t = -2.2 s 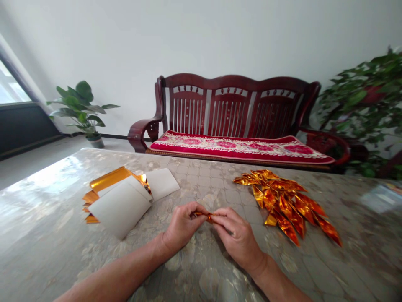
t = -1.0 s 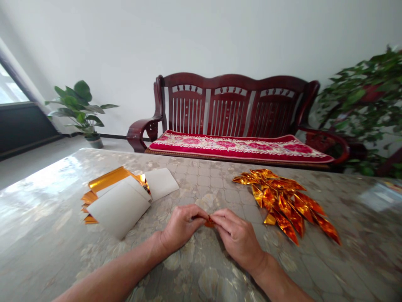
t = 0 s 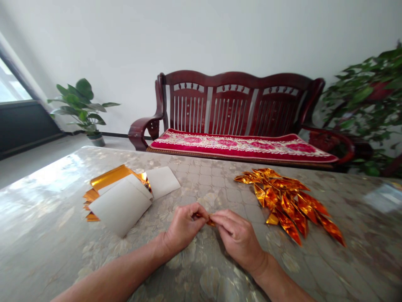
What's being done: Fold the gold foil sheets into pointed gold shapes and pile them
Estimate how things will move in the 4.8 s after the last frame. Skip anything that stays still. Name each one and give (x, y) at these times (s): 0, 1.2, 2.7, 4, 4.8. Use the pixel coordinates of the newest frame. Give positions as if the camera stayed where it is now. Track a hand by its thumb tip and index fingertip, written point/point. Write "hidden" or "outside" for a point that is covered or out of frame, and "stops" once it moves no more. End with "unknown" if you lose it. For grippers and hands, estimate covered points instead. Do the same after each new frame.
folded gold foil piece: (210, 221) (211, 219) (211, 216) stops
left hand: (204, 219)/(208, 221) (204, 219)/(207, 223) (198, 216)/(204, 219) (202, 213)/(206, 213) (209, 217)/(211, 219)
right hand: (221, 221)/(208, 217) (218, 216)/(210, 210) (224, 219)/(217, 223) (219, 218)/(212, 217) (219, 218)/(213, 219)

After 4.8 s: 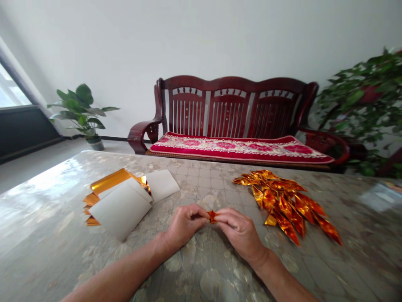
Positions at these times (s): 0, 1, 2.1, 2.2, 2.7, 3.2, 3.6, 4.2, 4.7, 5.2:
left hand: (208, 219)/(210, 221) (211, 222)/(213, 229) (203, 215)/(208, 218) (205, 215)/(210, 220) (206, 217)/(212, 221) (207, 221)/(211, 223) (206, 216)/(210, 217) (199, 215)/(205, 217) (205, 212)/(206, 221) (201, 216)/(210, 214)

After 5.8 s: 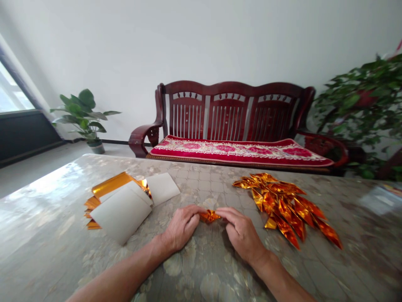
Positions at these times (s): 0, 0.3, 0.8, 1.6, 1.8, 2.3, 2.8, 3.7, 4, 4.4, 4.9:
left hand: (198, 215)/(210, 215) (192, 222)/(207, 216) (201, 219)/(206, 219) (201, 219)/(203, 223) (202, 221)/(206, 223) (202, 220)/(205, 225) (200, 217)/(203, 221) (203, 220)/(204, 222) (201, 219)/(204, 224) (203, 225)/(210, 229) (203, 224)/(208, 231)
right hand: (231, 224)/(214, 215) (226, 219)/(214, 217) (224, 217)/(217, 218) (224, 220)/(222, 219) (225, 220)/(222, 223) (225, 223)/(214, 225) (224, 222)/(216, 224) (223, 229)/(213, 232) stops

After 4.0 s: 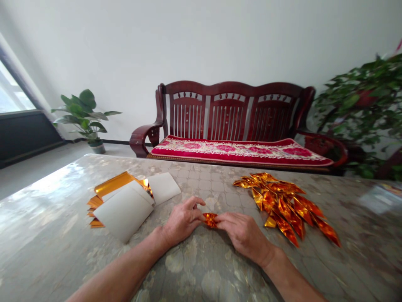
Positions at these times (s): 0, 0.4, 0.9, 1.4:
left hand: (201, 218)/(205, 223) (204, 224)/(211, 228) stops

